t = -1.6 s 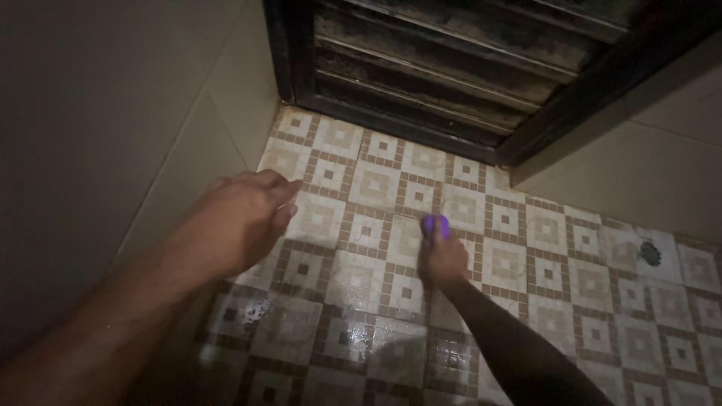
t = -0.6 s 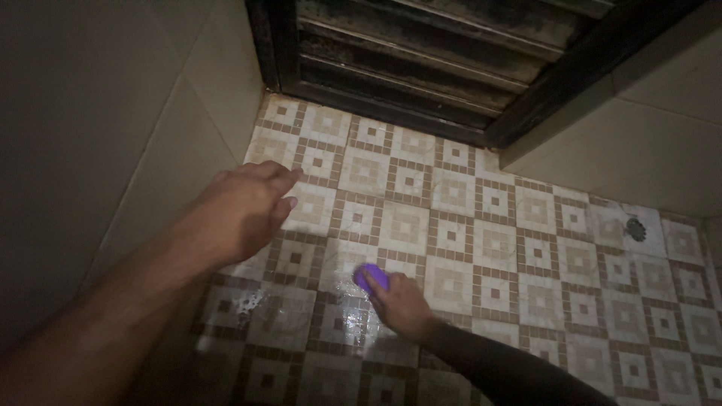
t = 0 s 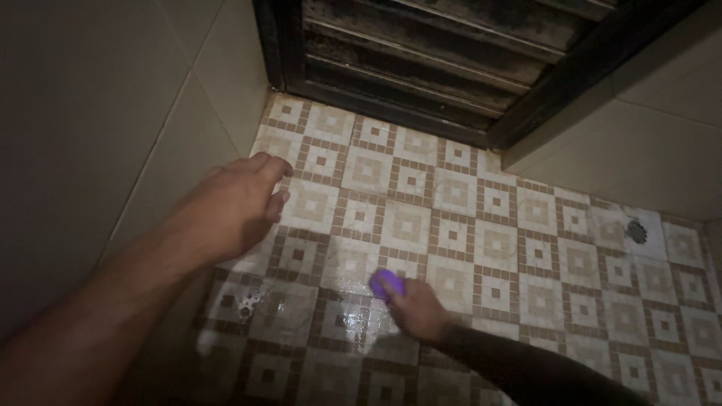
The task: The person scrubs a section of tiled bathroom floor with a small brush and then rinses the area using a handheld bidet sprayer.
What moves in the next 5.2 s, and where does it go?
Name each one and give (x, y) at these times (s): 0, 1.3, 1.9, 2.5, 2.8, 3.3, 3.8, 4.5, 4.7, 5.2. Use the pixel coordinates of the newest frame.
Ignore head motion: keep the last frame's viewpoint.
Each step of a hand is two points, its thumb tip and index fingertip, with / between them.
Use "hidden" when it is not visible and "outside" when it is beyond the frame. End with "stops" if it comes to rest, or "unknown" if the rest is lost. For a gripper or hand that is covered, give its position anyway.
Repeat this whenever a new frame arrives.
purple scrub brush: (387, 285) (415, 233) (375, 205) (332, 220) (368, 209) (275, 216) (321, 258) (371, 220) (352, 243) (284, 239)
left hand: (285, 193)/(282, 174) (285, 201)/(276, 171) (278, 199)/(273, 170) (261, 199)/(267, 165) (264, 189)/(273, 163) (246, 190)/(248, 158) (249, 185)/(256, 143) (303, 227)/(323, 204) (313, 228)/(331, 204) (273, 188)/(288, 148)
right hand: (388, 305)/(384, 281) (409, 249)/(412, 229) (380, 220)/(374, 204) (341, 233)/(331, 223) (362, 228)/(366, 203) (278, 227)/(267, 218) (326, 275)/(323, 265) (369, 240)/(370, 211) (352, 265)/(353, 236) (293, 251)/(273, 235)

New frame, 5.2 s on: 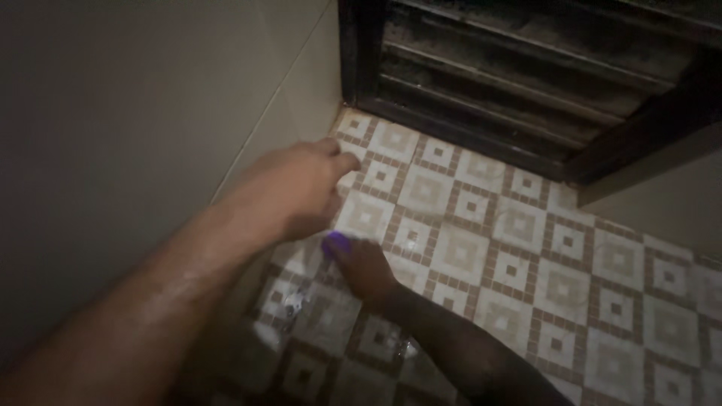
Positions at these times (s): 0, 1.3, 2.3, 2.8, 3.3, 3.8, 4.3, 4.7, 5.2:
purple scrub brush: (336, 245) (450, 281) (500, 293) (499, 275) (509, 235) (605, 282) (486, 243) (614, 287) (488, 246)
left hand: (337, 197)/(355, 161) (381, 220)/(397, 185) (416, 225)/(434, 197) (407, 225)/(415, 197) (406, 225)/(415, 196) (405, 231)/(416, 205) (411, 232)/(419, 202) (403, 230)/(410, 203) (411, 230)/(422, 199)
right hand: (343, 258)/(327, 239) (442, 300)/(451, 270) (497, 300)/(498, 285) (499, 290)/(494, 271) (502, 254)/(504, 227) (576, 300)/(601, 267) (480, 266)/(488, 233) (591, 290)/(629, 272) (484, 268)/(493, 235)

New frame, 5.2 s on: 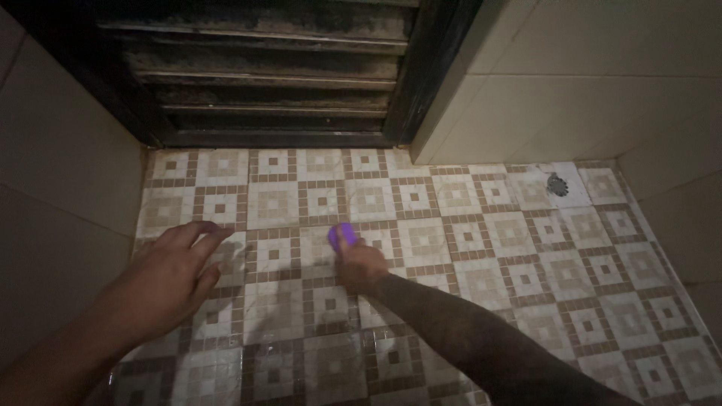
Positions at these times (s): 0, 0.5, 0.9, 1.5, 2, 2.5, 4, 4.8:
purple scrub brush: (342, 237) (438, 226) (346, 238) (408, 229) (381, 283) (398, 281) (486, 259) (492, 260)
left hand: (222, 268)/(230, 229) (228, 270)/(238, 228) (238, 264)/(240, 217) (227, 266)/(222, 224) (226, 275)/(229, 227) (219, 278)/(224, 229) (226, 297)/(226, 243) (217, 299)/(219, 247)
right hand: (345, 259)/(343, 224) (424, 243)/(447, 215) (345, 264)/(346, 232) (398, 247)/(416, 216) (382, 305)/(383, 296) (393, 307)/(397, 271) (471, 274)/(493, 245) (473, 285)/(478, 269)

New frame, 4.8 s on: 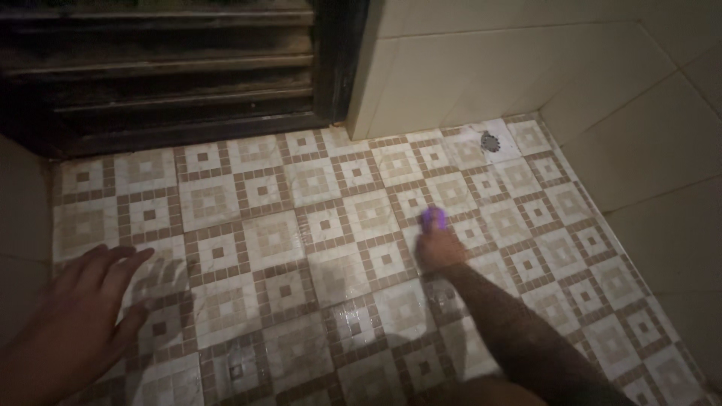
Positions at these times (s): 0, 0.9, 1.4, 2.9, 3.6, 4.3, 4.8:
purple scrub brush: (433, 221) (403, 219) (380, 208) (445, 138) (390, 168) (303, 269) (445, 303)
left hand: (148, 308)/(141, 253) (134, 310)/(128, 259) (182, 289)/(176, 239) (162, 289)/(152, 257) (194, 279)/(189, 232) (199, 329)/(186, 272) outside/(227, 379)
right hand: (419, 248)/(422, 232) (394, 239)/(401, 222) (372, 233)/(380, 216) (434, 154)/(447, 128) (388, 178)/(388, 178) (310, 292)/(308, 265) (436, 329)/(460, 320)

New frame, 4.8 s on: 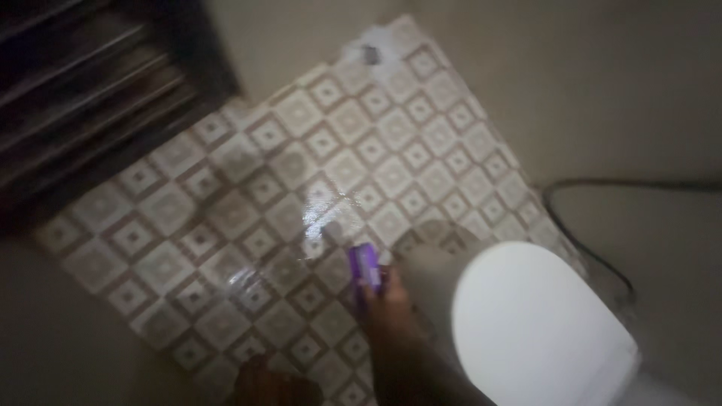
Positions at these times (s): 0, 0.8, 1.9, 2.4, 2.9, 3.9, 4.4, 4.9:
purple scrub brush: (364, 271) (560, 392) stops
black handheld bidet sprayer: hidden outside outside outside outside outside outside (689, 240)
left hand: (285, 370)/(269, 336) (397, 270)/(395, 228) (693, 118)/(701, 86) (654, 135)/(645, 107) (610, 100)/(598, 78) (574, 60)/(550, 38) (597, 76)/(567, 53) (553, 99)/(532, 64)
right hand: (364, 283)/(380, 269) outside outside outside outside outside outside (705, 259)/(702, 250)

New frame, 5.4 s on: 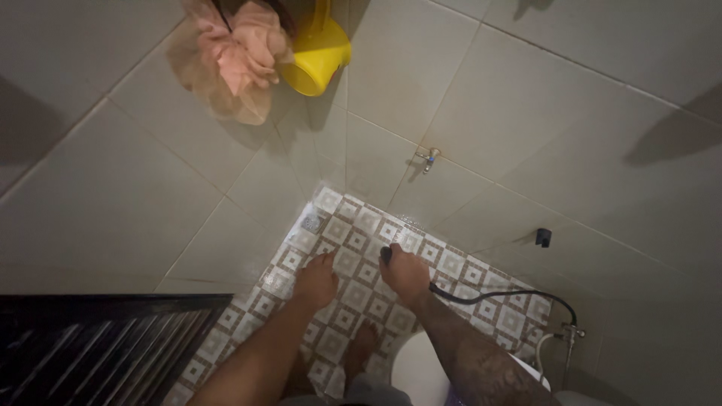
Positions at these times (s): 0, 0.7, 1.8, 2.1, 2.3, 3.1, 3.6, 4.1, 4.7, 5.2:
black handheld bidet sprayer: (387, 256) (423, 270) (469, 274) (445, 266) (418, 267) (437, 271) (486, 283) (537, 282) (570, 287) (563, 260)
left hand: (331, 275)/(330, 253) (336, 275)/(334, 254) (338, 256)/(340, 237) (325, 242)/(330, 225) (319, 236)/(325, 217) (325, 227)/(335, 211) (410, 230)/(421, 216) (514, 257)/(516, 253) (539, 279)/(545, 279) (537, 267)/(524, 272)
right hand: (382, 255)/(391, 256) (423, 268)/(429, 271) (462, 276)/(472, 275) (435, 269)/(445, 262) (411, 274)/(419, 265) (432, 270)/(443, 272) (487, 280)/(491, 288) (531, 274)/(539, 282) (569, 276)/(572, 287) (562, 249)/(570, 262)

